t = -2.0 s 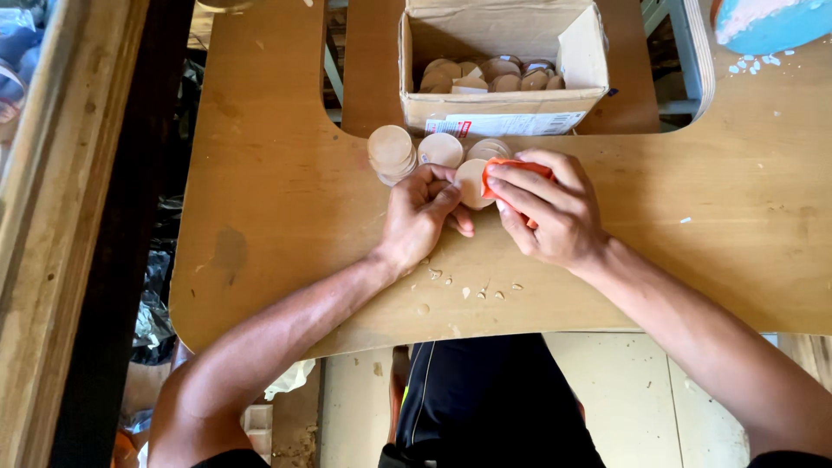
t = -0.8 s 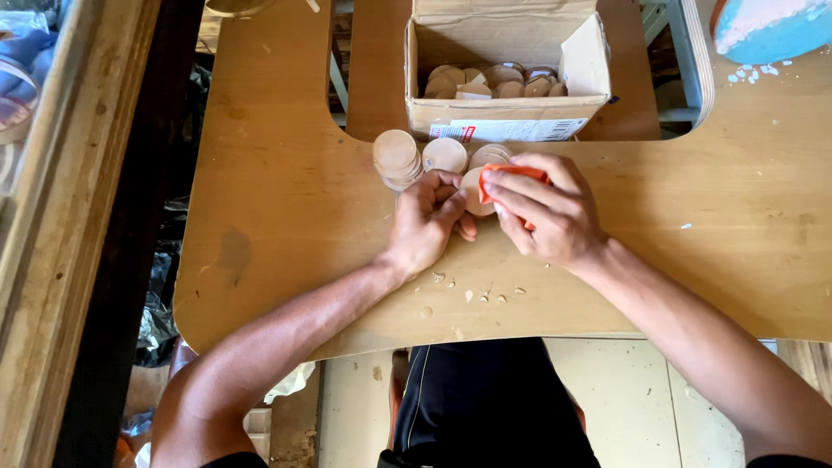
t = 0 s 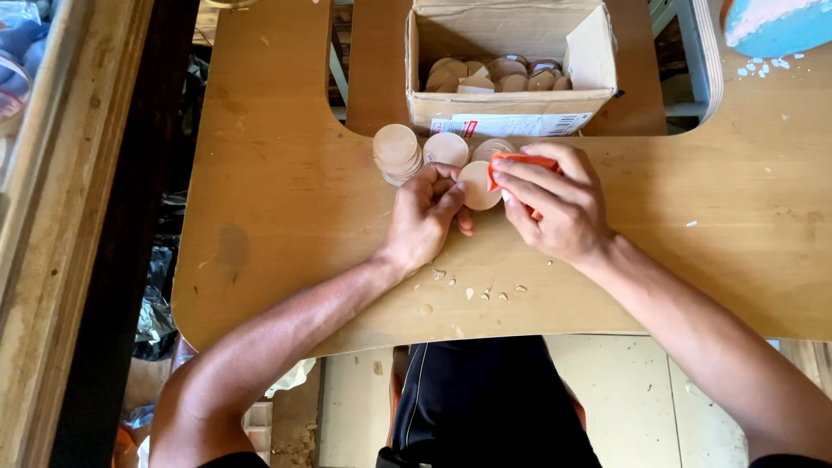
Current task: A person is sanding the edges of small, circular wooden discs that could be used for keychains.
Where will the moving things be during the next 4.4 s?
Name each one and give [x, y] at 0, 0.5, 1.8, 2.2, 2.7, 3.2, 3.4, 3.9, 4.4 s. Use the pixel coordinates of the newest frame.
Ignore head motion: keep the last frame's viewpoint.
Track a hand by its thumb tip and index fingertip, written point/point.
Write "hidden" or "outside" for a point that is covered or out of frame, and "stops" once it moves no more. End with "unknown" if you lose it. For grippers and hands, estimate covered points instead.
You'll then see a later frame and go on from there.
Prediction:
folded orange sandpaper: [519, 164] [501, 174] [510, 171] [543, 147] [547, 164] [537, 164] [534, 157] [505, 159] [490, 161]
right hand: [507, 189]/[495, 177] [491, 198]/[478, 187] [498, 195]/[487, 187] [561, 147]/[544, 143] [599, 113]/[555, 133] [543, 180]/[548, 138] [549, 156]/[550, 131] [497, 192]/[492, 186] [512, 198]/[486, 191]

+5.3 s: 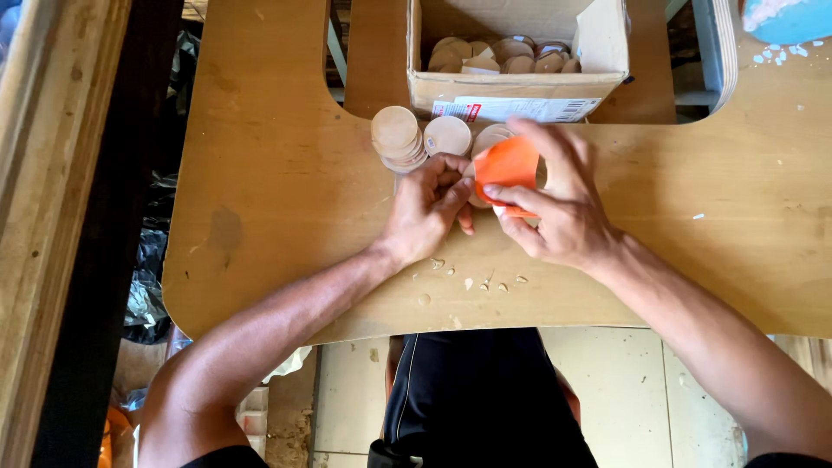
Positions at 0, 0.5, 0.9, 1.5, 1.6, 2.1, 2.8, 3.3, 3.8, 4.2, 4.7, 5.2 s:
folded orange sandpaper: [507, 170] [532, 154] [527, 163] [520, 168] [513, 183] [511, 183] [511, 180] [505, 184] [511, 181] [518, 180] [512, 194] [525, 174]
right hand: [499, 203]/[491, 191] [506, 171]/[511, 157] [501, 177]/[520, 152] [508, 165]/[507, 156] [498, 180]/[500, 171] [493, 177]/[500, 172] [495, 169]/[502, 170] [489, 173]/[493, 172] [495, 170]/[502, 171] [502, 170]/[515, 169] [492, 184]/[506, 184] [507, 167]/[525, 169]

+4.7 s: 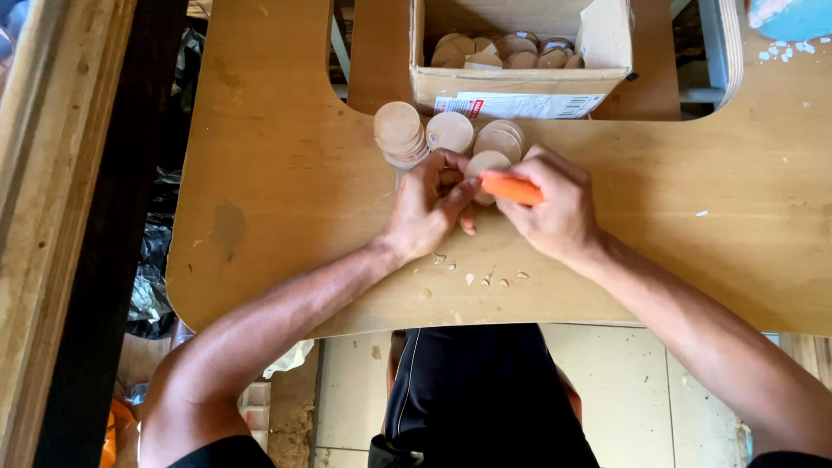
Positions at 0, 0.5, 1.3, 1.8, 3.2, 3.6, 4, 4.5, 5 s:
folded orange sandpaper: [511, 189] [524, 169] [530, 166] [519, 181] [530, 164] [533, 159] [495, 184] [488, 193] [489, 197]
round wooden disc: [487, 173] [485, 173] [485, 172] [483, 167] [482, 166] [480, 160] [473, 162] stops
right hand: [491, 179]/[505, 178] [507, 162]/[524, 164] [514, 158]/[530, 164] [504, 172]/[518, 173] [510, 158]/[524, 160] [514, 147]/[525, 149] [496, 173]/[492, 171] [497, 185]/[485, 184] [503, 185]/[482, 187]

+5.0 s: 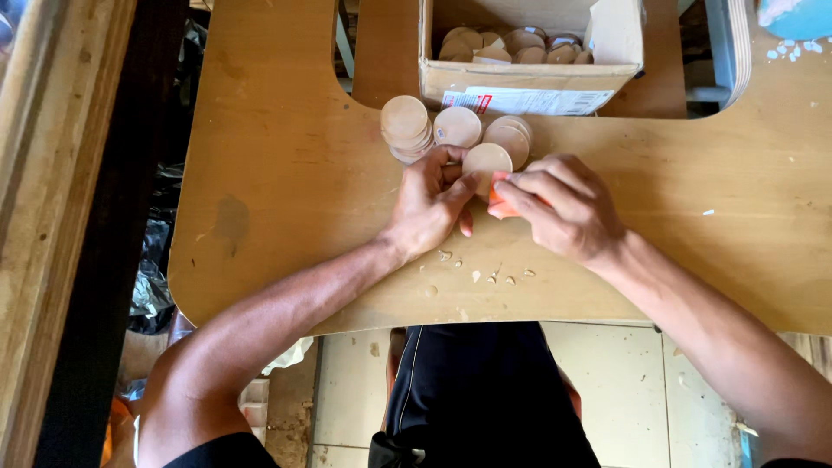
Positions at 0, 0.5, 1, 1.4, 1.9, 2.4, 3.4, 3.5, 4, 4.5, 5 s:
folded orange sandpaper: [502, 198] [509, 201] [504, 190] [493, 201] [494, 206] [501, 205] [520, 184] [513, 190] [495, 223] [532, 173] [540, 162]
left hand: [475, 178]/[479, 164] [477, 182]/[481, 168] [474, 181]/[480, 166] [473, 181]/[479, 167] [474, 182]/[480, 168] [474, 182]/[480, 167] [473, 180]/[478, 166] [471, 178]/[476, 164] [475, 182]/[482, 169] [476, 181]/[486, 168] [485, 181]/[494, 178]
right hand: [516, 186]/[495, 187] [517, 185]/[499, 185] [520, 181]/[502, 179] [509, 190]/[495, 193] [499, 199]/[495, 201] [498, 203]/[503, 198] [513, 176]/[507, 163] [509, 180]/[502, 169] [487, 213]/[484, 204] [530, 158]/[517, 155] [523, 169]/[530, 161]

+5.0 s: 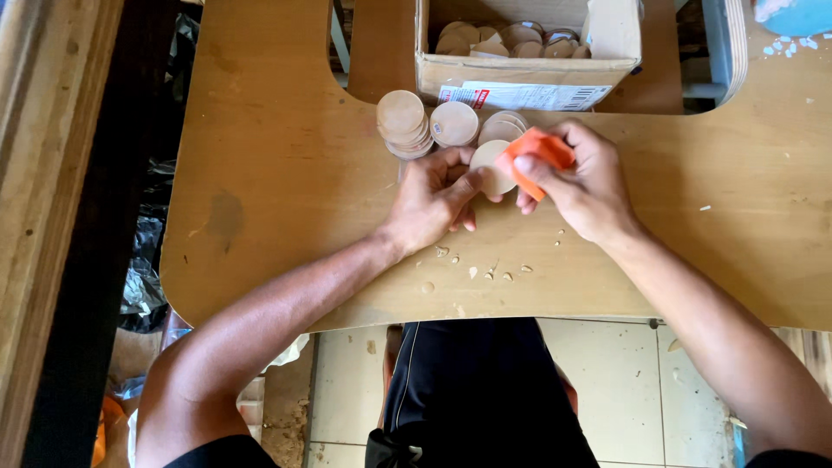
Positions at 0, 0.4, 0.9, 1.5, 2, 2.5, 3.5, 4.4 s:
folded orange sandpaper: [538, 155] [549, 155] [526, 168] [511, 180] [516, 173] [509, 179] [530, 168] [507, 184]
round wooden disc: [494, 168] [502, 162] [501, 166] [499, 193] [499, 183] [500, 190] [499, 174] [497, 196]
left hand: [483, 174]/[492, 171] [490, 178]/[498, 174] [488, 177]/[499, 176] [488, 189]/[498, 202] stops
right hand: [521, 161]/[528, 154] [526, 147]/[540, 147] [510, 161]/[522, 152] [493, 164]/[493, 163] [502, 158]/[502, 155] [497, 163]/[495, 159] [518, 148]/[516, 148] [501, 163]/[496, 164]

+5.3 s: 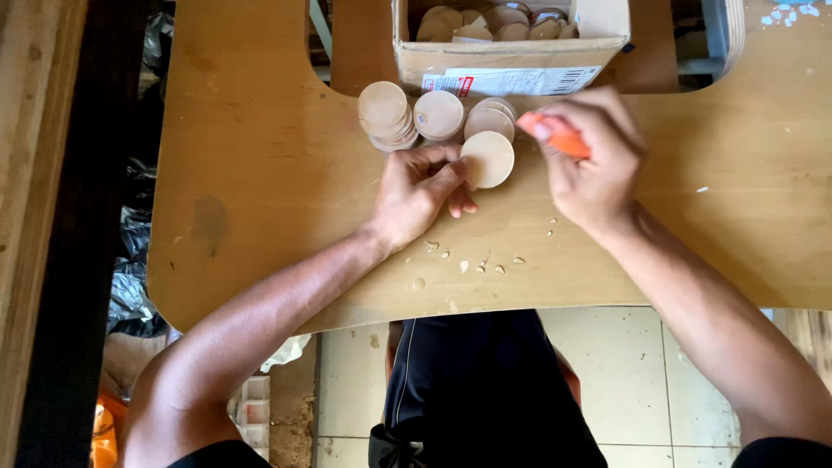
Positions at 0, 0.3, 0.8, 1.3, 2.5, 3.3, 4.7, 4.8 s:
folded orange sandpaper: [556, 134] [512, 175] [552, 147] [502, 174] [523, 177] [546, 135] [530, 159] [527, 158]
round wooden disc: [486, 160] [483, 158] [482, 162] [487, 179] [491, 164] [513, 123] [499, 112] [499, 112]
left hand: [466, 161]/[466, 188] [464, 166]/[475, 186] [462, 165]/[474, 188] [473, 175]/[488, 184] [472, 171]/[485, 182] [496, 219]/[500, 218] [447, 2]/outside outside
right hand: [539, 115]/[542, 111] [491, 159]/[492, 163] [524, 136]/[539, 136] [480, 154]/[485, 156] [478, 191]/[526, 167] [499, 153]/[544, 123] [487, 180]/[515, 128] [486, 180]/[510, 132]

